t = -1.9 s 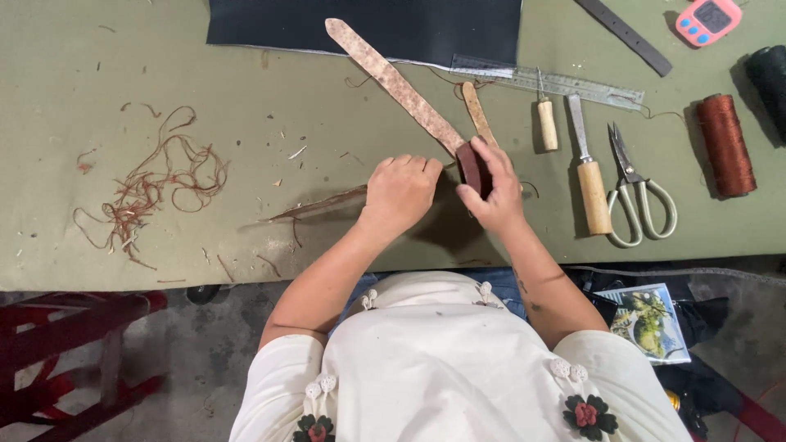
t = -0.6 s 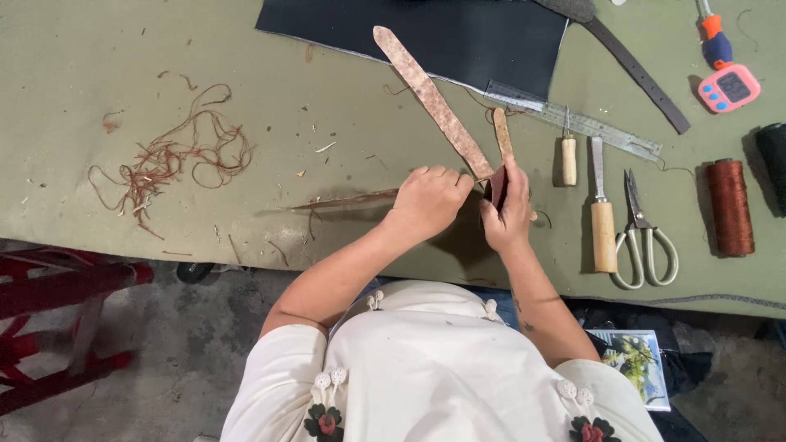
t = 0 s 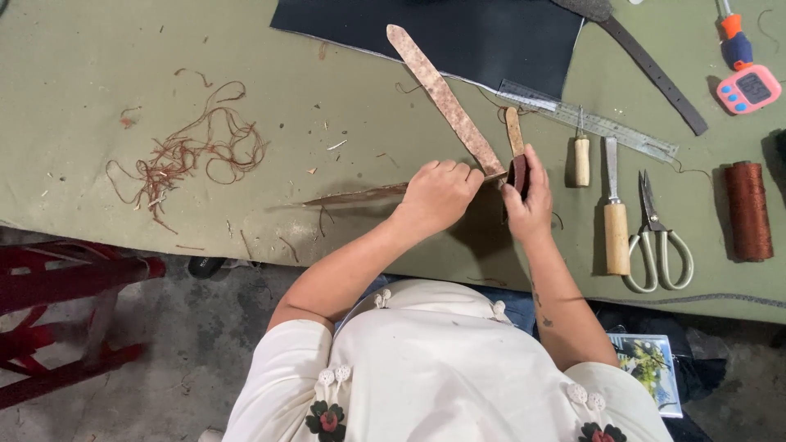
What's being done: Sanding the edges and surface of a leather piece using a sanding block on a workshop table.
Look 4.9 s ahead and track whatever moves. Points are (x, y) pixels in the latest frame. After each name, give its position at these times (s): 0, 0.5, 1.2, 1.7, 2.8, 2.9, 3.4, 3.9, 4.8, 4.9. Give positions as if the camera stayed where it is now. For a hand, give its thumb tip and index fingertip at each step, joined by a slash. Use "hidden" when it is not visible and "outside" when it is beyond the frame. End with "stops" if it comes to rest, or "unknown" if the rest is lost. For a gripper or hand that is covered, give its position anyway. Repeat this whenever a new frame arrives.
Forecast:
dark red folded sandpaper block: (517, 176) (521, 175) (506, 187) (505, 188) (524, 176) (522, 181) (507, 190) (507, 186) (508, 187) (523, 178)
right hand: (505, 189)/(528, 147) (504, 186)/(531, 147) (489, 205)/(512, 158) (486, 204)/(511, 152) (507, 185)/(531, 147) (503, 193)/(530, 154) (484, 207)/(514, 157) (487, 203)/(514, 156) (486, 203)/(515, 155) (502, 187)/(528, 149)

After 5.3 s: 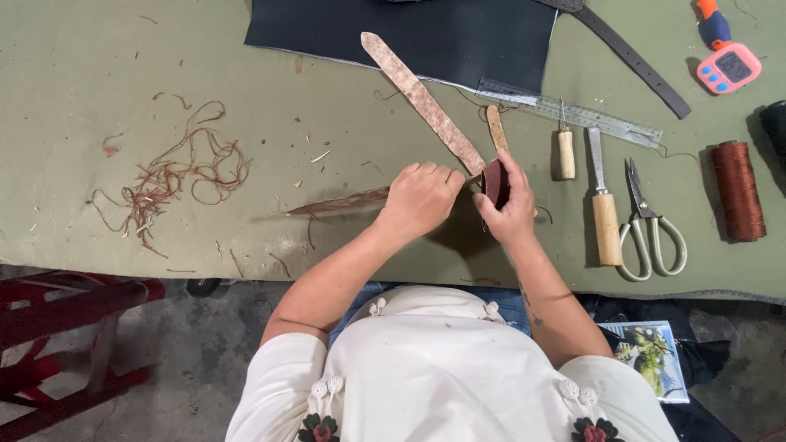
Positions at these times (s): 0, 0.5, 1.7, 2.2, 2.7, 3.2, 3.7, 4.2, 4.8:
curved tan leather piece: (381, 195) (381, 198) (380, 200) (380, 200) (375, 198) (403, 183) (394, 148) (367, 126) (385, 151)
dark red folded sandpaper block: (495, 183) (497, 183) (486, 192) (488, 185) (508, 178) (507, 177) (517, 179) (515, 182) (497, 174)
left hand: (450, 184)/(446, 189) (448, 184)/(446, 190) (449, 189)/(446, 197) (448, 186)/(445, 192) (452, 180)/(450, 173) (397, 190)/(397, 161) (361, 169)/(353, 157) (295, 134)/(294, 152) (408, 175)/(417, 207)
right hand: (474, 200)/(501, 153) (478, 198)/(501, 154) (461, 206)/(494, 157) (463, 195)/(495, 151) (485, 184)/(518, 150) (483, 187)/(521, 151) (496, 182)/(547, 149) (497, 181)/(535, 152) (487, 178)/(510, 142)

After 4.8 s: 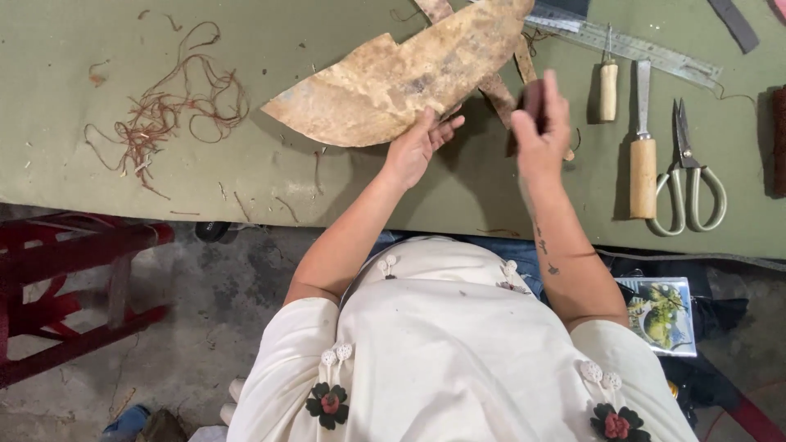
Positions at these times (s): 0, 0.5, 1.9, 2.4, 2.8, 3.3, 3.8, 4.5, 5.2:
dark red folded sandpaper block: (529, 110) (464, 113) (472, 114) (475, 118) (472, 121) (471, 122) (484, 116) (473, 145) (485, 127)
left hand: (427, 110)/(435, 147) (425, 107)/(447, 105) (429, 113)/(450, 113) (433, 116)/(453, 113) (433, 115)/(453, 111) (437, 117)/(452, 114) (439, 120)/(452, 117) (439, 124)/(452, 118) (432, 124)/(439, 125)
right hand: (517, 115)/(548, 72) (448, 129)/(465, 83) (457, 130)/(477, 85) (460, 130)/(483, 85) (464, 131)/(481, 90) (461, 125)/(479, 85) (473, 117)/(495, 80) (463, 137)/(474, 121) (480, 112)/(485, 106)

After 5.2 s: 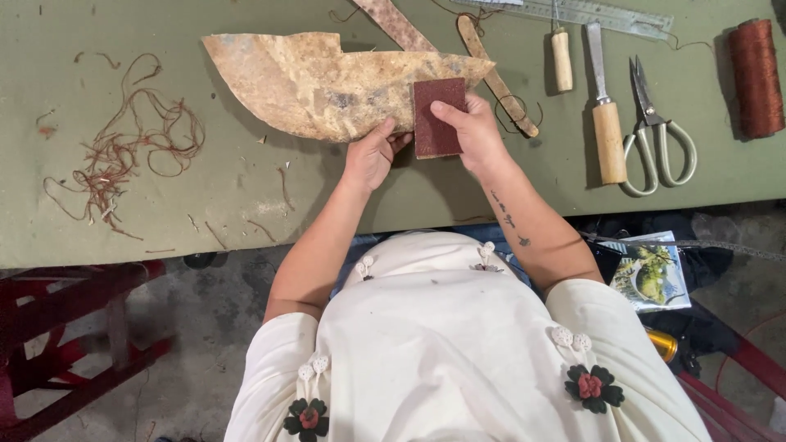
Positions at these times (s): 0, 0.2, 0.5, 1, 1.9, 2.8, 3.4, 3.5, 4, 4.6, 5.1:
curved tan leather piece: (341, 88) (347, 87) (345, 87) (342, 88) (348, 83) (412, 82) (405, 81) (429, 77) (435, 79) (437, 81) (441, 77)
dark red folded sandpaper block: (438, 118) (438, 122) (432, 124) (443, 118) (480, 153) (509, 138) (482, 115) (444, 117) (397, 123) (402, 119) (411, 115)
left hand: (389, 122)/(397, 121) (390, 119)/(397, 119) (387, 117)/(397, 121) (393, 118)/(402, 119) (394, 125)/(394, 119) (400, 135)/(403, 116) (375, 87)/(375, 58) (375, 88)/(380, 59) (375, 90)/(376, 72) stops
right hand: (431, 104)/(435, 96) (427, 110)/(432, 104) (422, 109)/(426, 105) (438, 103)/(445, 99) (474, 134)/(484, 92) (521, 121)/(505, 121) (473, 140)/(487, 80) (431, 146)/(451, 77) (382, 142)/(388, 110) (389, 139)/(399, 107) (401, 135)/(405, 105)

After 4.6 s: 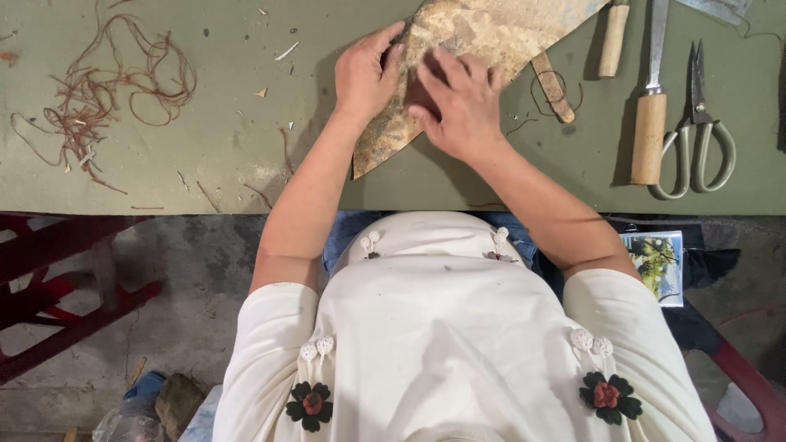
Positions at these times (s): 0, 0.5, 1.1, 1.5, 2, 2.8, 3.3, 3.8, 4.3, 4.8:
curved tan leather piece: (470, 39) (475, 35) (475, 36) (472, 44) (475, 33) (478, 38) (477, 24) (470, 26) (472, 21) (472, 21)
dark red folded sandpaper block: (426, 83) (436, 80) (434, 87) (423, 110) (443, 79) (431, 85) (447, 64) (469, 39) (445, 67) (441, 68)
right hand: (409, 107)/(423, 68) (421, 102)/(431, 66) (413, 116)/(423, 78) (410, 137)/(415, 99) (426, 96)/(440, 60) (416, 109)/(428, 73) (431, 82)/(445, 43) (450, 52)/(470, 13) (424, 84)/(444, 44) (428, 92)/(435, 47)

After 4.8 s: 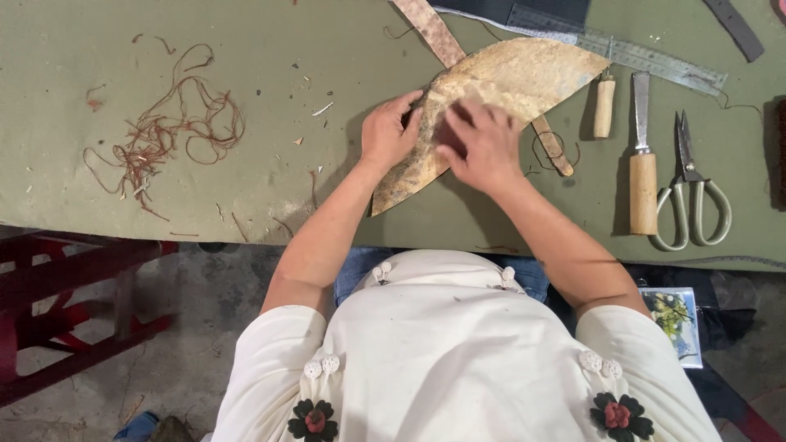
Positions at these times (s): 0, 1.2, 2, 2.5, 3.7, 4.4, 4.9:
curved tan leather piece: (479, 93) (480, 94) (482, 102) (474, 104) (442, 102) (444, 97) (444, 96)
dark red folded sandpaper block: (452, 129) (437, 134) (447, 142) (542, 114) (548, 113) (488, 126) (479, 139)
left hand: (419, 113)/(421, 93) (418, 110)/(420, 92) (420, 111)/(422, 92) (439, 118)/(412, 70) (407, 161)/(424, 137) (461, 150)/(456, 106) (461, 152)/(456, 110)
right hand: (440, 148)/(447, 112) (424, 148)/(437, 120) (435, 161)/(444, 126) (551, 115)/(577, 90) (545, 113)/(573, 89) (462, 144)/(487, 102) (460, 153)/(479, 118)

